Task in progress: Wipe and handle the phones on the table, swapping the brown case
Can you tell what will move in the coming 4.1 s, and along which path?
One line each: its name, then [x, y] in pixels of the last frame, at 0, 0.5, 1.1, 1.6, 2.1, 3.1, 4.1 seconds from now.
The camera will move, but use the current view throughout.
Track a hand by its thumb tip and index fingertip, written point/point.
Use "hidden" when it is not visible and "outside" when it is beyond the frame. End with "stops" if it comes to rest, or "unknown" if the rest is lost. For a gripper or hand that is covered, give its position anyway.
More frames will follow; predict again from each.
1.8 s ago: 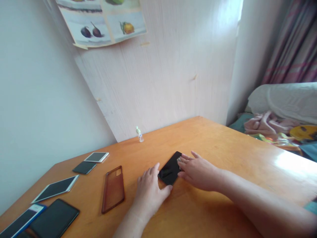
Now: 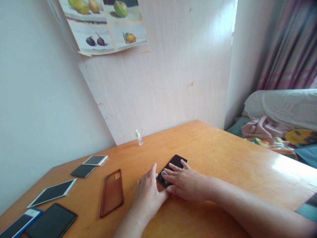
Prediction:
small white cleaning wipe: [164, 173] [170, 178] [174, 170] [175, 164] [158, 177] [175, 156] [175, 155]
left hand: [166, 189]/[155, 165] [166, 188]/[157, 167] [160, 191]/[157, 168] [167, 192]/[157, 167] [162, 188]/[152, 164] [167, 189]/[153, 164] [167, 189]/[153, 164]
right hand: [170, 190]/[162, 177] [178, 195]/[168, 181] [179, 183]/[171, 174] [177, 176]/[171, 168] [163, 189]/[153, 181] [173, 167]/[171, 159] [173, 166]/[172, 158]

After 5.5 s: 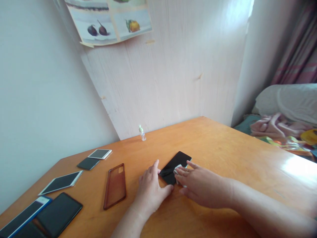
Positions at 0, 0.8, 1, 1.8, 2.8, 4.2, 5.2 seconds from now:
small white cleaning wipe: [178, 170] [182, 159] [170, 174] [177, 155] [179, 154] hidden [185, 150]
left hand: [169, 186]/[158, 162] [170, 186]/[159, 162] [169, 184]/[158, 162] [170, 186]/[159, 162] [171, 188]/[158, 162] [169, 186]/[168, 174] [166, 173]/[168, 172]
right hand: [183, 190]/[175, 181] [181, 174]/[180, 168] [173, 192]/[167, 185] [175, 166]/[173, 158] [176, 167]/[174, 160] unknown

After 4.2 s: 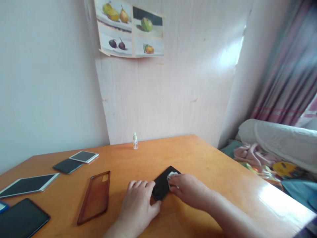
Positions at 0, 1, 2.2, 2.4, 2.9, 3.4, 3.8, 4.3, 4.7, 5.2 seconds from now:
teal smartphone with black screen: [165, 182] [166, 178] [166, 177] [166, 175] [166, 175] [165, 178] [164, 178] [160, 179] [159, 179] [161, 184]
small white cleaning wipe: hidden [177, 165] [177, 164] [161, 178] [164, 176] [174, 166] [173, 164] [172, 167] [168, 170] [170, 173]
left hand: [156, 202]/[157, 189] [156, 188]/[157, 186] [156, 188]/[157, 189] [155, 188]/[156, 191] [155, 188]/[157, 190] [156, 188]/[157, 190] [156, 187]/[155, 191] [149, 184]/[153, 184] [157, 199]/[149, 181] [158, 204]/[151, 193]

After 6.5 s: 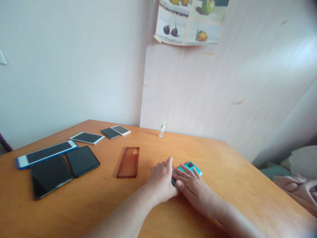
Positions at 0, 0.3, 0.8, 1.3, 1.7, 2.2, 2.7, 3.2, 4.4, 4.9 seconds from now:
teal smartphone with black screen: [186, 173] [184, 177] [185, 176] [186, 176] [185, 175] [184, 174] [182, 213] [185, 234] [182, 235] [183, 237]
small white cleaning wipe: [187, 165] [186, 164] [188, 171] [184, 179] [195, 167] [194, 166] [197, 197] outside [194, 209] [190, 202]
left hand: [177, 187]/[172, 159] [179, 190]/[172, 159] [179, 190]/[174, 163] [180, 189]/[175, 167] [181, 191]/[176, 169] [178, 188]/[173, 171] outside/[167, 211] outside outside outside
right hand: [180, 182]/[172, 173] [187, 177]/[183, 167] [193, 188]/[187, 174] [194, 196]/[185, 179] [196, 179]/[193, 168] [195, 170]/[194, 175] [200, 210]/[191, 198] outside [194, 230]/[184, 207] [190, 217]/[182, 198]

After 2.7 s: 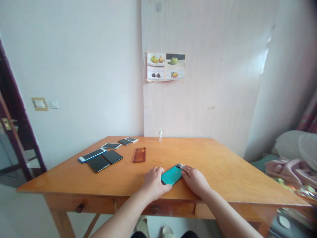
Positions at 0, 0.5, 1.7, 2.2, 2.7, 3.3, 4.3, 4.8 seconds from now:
teal smartphone with black screen: [173, 175] [172, 178] [171, 178] [171, 179] [170, 181] [172, 179] stops
small white cleaning wipe: [182, 167] [165, 184] [178, 169] [176, 167] [167, 170] [179, 170] [168, 182] [167, 186]
left hand: [169, 186]/[164, 173] [167, 190]/[161, 183] stops
right hand: [182, 171]/[179, 169] [171, 192]/[166, 183] [176, 175]/[174, 171] [175, 171]/[173, 168] [169, 174]/[166, 171] [183, 168]/[180, 168] [174, 189]/[170, 180] [173, 195]/[169, 184]

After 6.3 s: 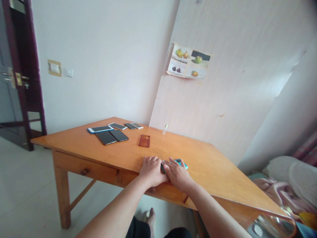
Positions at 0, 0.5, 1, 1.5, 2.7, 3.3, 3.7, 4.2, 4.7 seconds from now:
small white cleaning wipe: [164, 163] [165, 164] [170, 166] [168, 170] [180, 162] [176, 160] [178, 157] [174, 160] [183, 162]
right hand: [166, 166]/[162, 163] [169, 170]/[165, 165] [173, 172]/[169, 167] [172, 179]/[168, 171] [180, 169]/[177, 165] [175, 165]/[173, 162] [177, 159]/[174, 158] [174, 164]/[171, 162] [182, 168]/[180, 165]

